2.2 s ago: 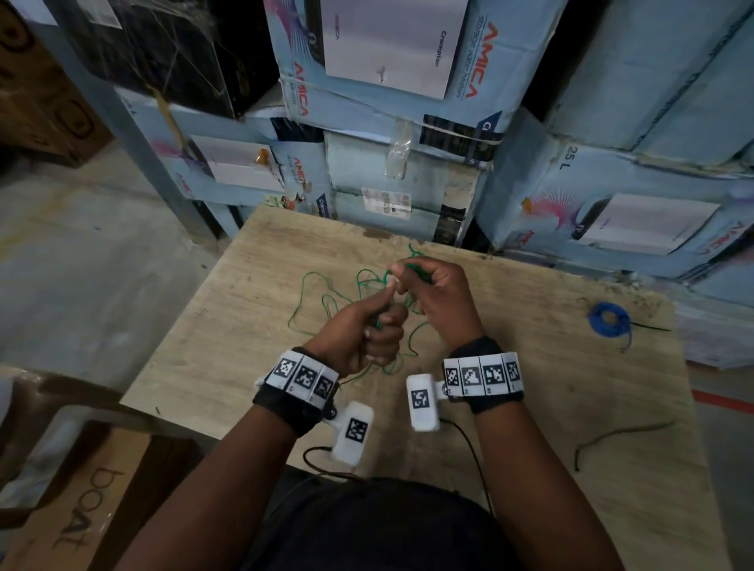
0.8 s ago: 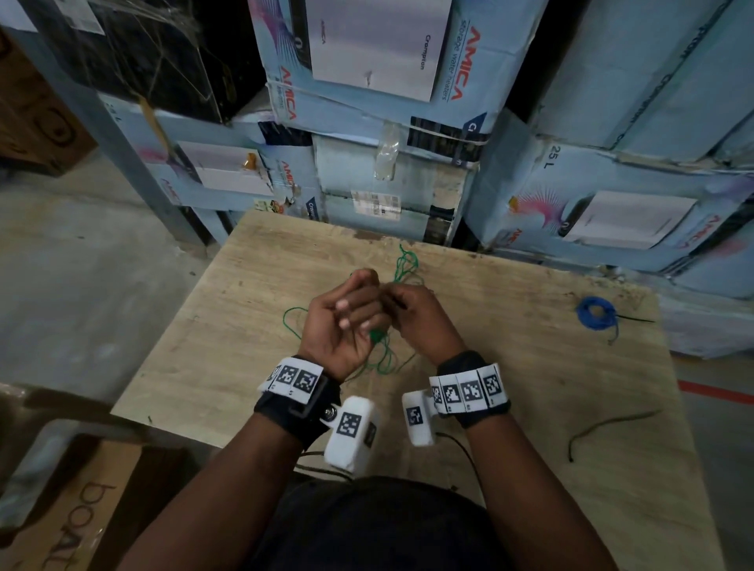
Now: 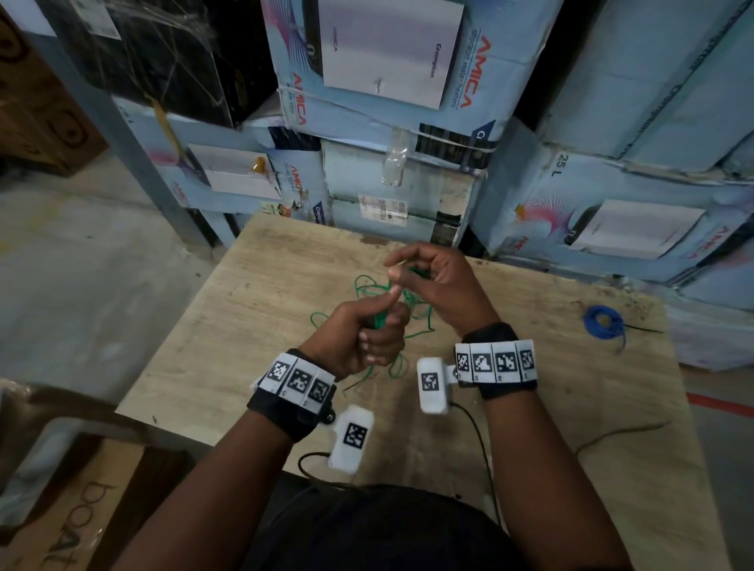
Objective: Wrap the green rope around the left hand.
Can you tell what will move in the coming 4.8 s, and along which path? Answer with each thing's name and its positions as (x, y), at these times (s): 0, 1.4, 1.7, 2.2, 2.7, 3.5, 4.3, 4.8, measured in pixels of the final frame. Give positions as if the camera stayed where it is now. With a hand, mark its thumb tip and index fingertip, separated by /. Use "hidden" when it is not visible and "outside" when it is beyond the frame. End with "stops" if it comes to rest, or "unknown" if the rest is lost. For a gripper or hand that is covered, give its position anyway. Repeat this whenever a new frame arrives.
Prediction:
green rope: (384, 313) (378, 323) (370, 318) (404, 331) (375, 302) (407, 326) (398, 325) (423, 336)
left hand: (398, 288)/(394, 320) (349, 254)/(364, 239) (342, 274)/(321, 256) (368, 259)/(385, 304) (352, 253)/(356, 244) (370, 260)/(361, 283) (392, 304)/(399, 307) (408, 287)/(392, 316)
right hand: (393, 271)/(389, 263) (373, 316)/(373, 326) (372, 324)/(373, 334) (399, 278)/(393, 271) (373, 312)/(374, 320) (390, 293)/(384, 290) (400, 305)/(395, 306) (399, 284)/(409, 290)

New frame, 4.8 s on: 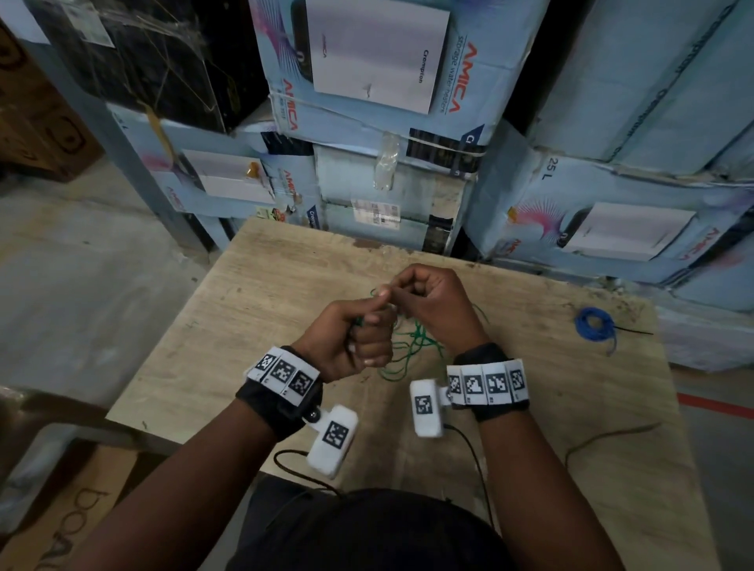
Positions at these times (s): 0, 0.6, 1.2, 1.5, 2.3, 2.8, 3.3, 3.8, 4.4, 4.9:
green rope: (406, 340) (384, 314) (369, 344) (376, 358) (359, 305) (390, 341) (397, 342) (374, 349) (385, 314) (402, 292)
left hand: (391, 292)/(375, 320) (344, 288)/(341, 307) (362, 274)/(345, 296) (372, 278)/(357, 302) (355, 265)/(376, 262) (385, 306)/(386, 321) (377, 300)/(353, 320) (357, 303)/(352, 332) (325, 286)/(318, 308) (228, 273)/(214, 290)
right hand: (384, 288)/(393, 295) (435, 281)/(433, 297) (372, 292)/(360, 279) (379, 290)/(369, 288) (378, 311)/(380, 320) (380, 309)/(389, 305) (390, 316)/(393, 303) (393, 309)/(393, 315) (428, 274)/(427, 268) (524, 280)/(522, 273)

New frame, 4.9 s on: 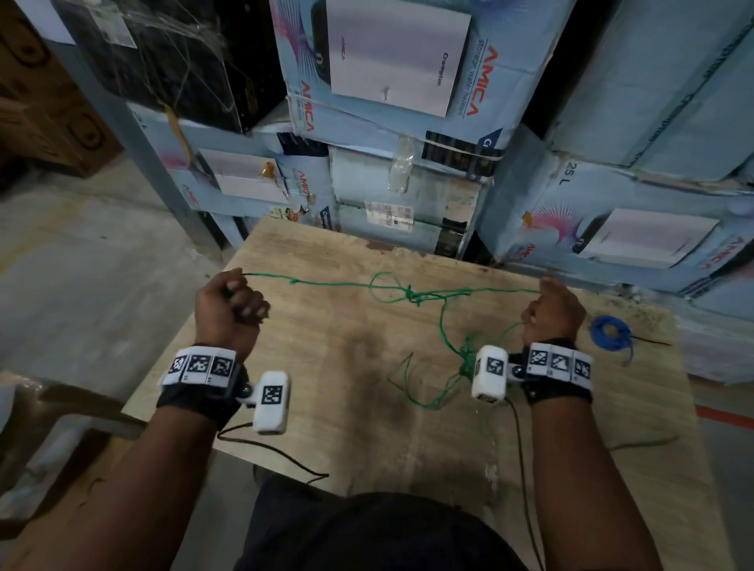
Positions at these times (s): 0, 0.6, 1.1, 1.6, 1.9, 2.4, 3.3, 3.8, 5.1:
green rope: (417, 297) (368, 342) (398, 335) (398, 336) (410, 331) (353, 298) (393, 341) (380, 335) (424, 309)
left hand: (245, 274)/(232, 291) (335, 279)/(321, 298) (338, 291)/(337, 316) (389, 326)/(380, 360) (407, 343)/(366, 357) (327, 247)/(330, 256) (388, 292)/(374, 316) (373, 291)/(397, 284) (285, 283)/(291, 283)
right hand: (540, 287)/(539, 280) (364, 309)/(353, 305) (407, 273)/(406, 288) (402, 283)/(395, 292) (408, 262)/(406, 281) (372, 309)/(373, 330) (385, 295)/(380, 293) (376, 322)/(366, 322) (474, 276)/(466, 288)

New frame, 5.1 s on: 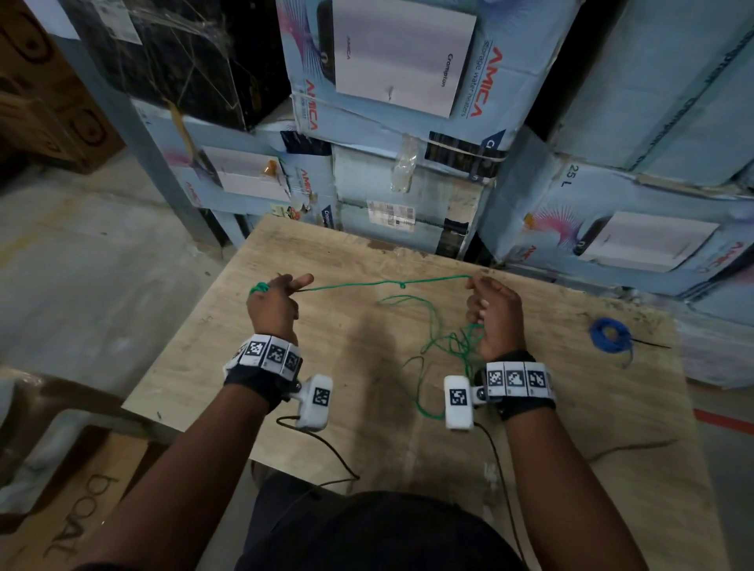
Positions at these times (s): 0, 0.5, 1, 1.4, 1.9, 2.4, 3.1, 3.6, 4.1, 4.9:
green rope: (426, 308) (399, 322) (397, 328) (391, 329) (364, 330) (389, 347) (364, 327) (395, 333) (384, 326) (364, 331)
left hand: (288, 280)/(294, 280) (304, 269)/(326, 271) (359, 270)/(362, 293) (377, 272)/(364, 295) (345, 269)/(356, 270) (381, 278)/(369, 310) (337, 271)/(352, 261) (387, 286)/(365, 330) (353, 269)/(331, 311) (392, 329)/(366, 366)
right hand: (476, 276)/(469, 288) (451, 295)/(450, 298) (395, 291)/(386, 305) (375, 284)/(368, 296) (361, 321)/(363, 333) (387, 284)/(386, 283) (369, 327)/(365, 338) (385, 301)/(390, 299) (384, 296)/(392, 289) (373, 304)/(376, 289)

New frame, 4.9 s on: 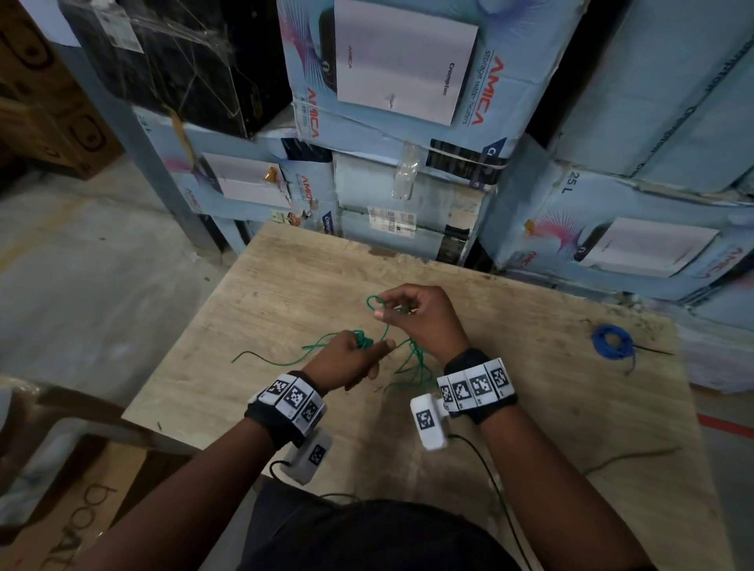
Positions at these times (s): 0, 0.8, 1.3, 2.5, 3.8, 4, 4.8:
green rope: (368, 341) (358, 331) (377, 333) (365, 323) (356, 302) (343, 292) (384, 322)
left hand: (395, 339)/(369, 376) (372, 325)/(353, 363) (349, 260)/(331, 302) (343, 267)/(345, 287) (326, 251)/(327, 268) (314, 257)/(323, 265) (358, 270)/(349, 322)
right hand: (376, 314)/(379, 299) (402, 271)/(413, 281) (376, 301)/(386, 324) (394, 308)/(395, 329) (368, 331)/(363, 337) (366, 336)/(365, 345) (419, 288)/(415, 292)

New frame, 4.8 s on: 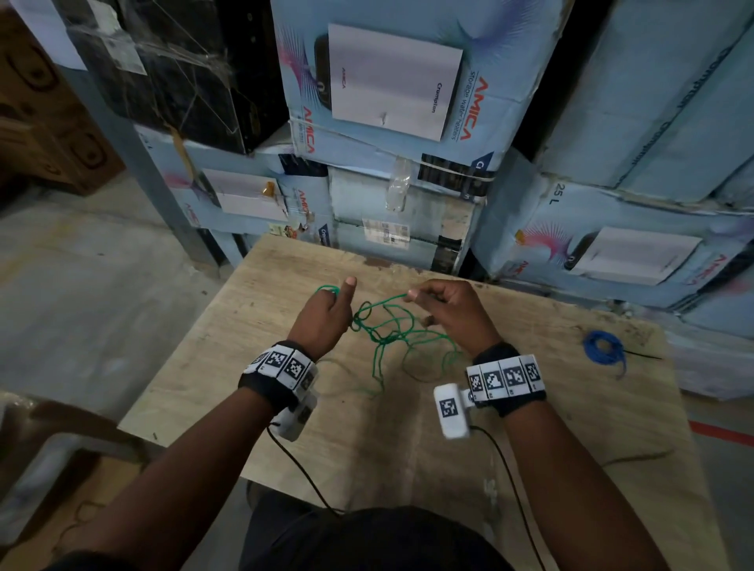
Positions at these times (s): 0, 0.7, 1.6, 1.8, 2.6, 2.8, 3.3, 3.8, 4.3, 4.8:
green rope: (377, 326) (369, 323) (344, 358) (352, 353) (368, 327) (367, 326) (350, 344) (337, 349) (367, 347) (350, 363)
left hand: (352, 276)/(343, 327) (319, 286)/(303, 328) (330, 281)/(312, 311) (331, 283)/(314, 317) (318, 299)/(299, 314) (298, 295)/(284, 302) (345, 290)/(326, 312) (335, 282)/(322, 304) (353, 270)/(332, 309) (347, 293)/(344, 327)
right hand: (411, 294)/(407, 297) (497, 255)/(492, 265) (344, 346)/(347, 349) (355, 359)/(360, 348) (399, 319)/(409, 313) (422, 304)/(430, 300) (385, 341)/(382, 321) (352, 338)/(351, 321) (357, 298)/(357, 306) (381, 290)/(386, 297)

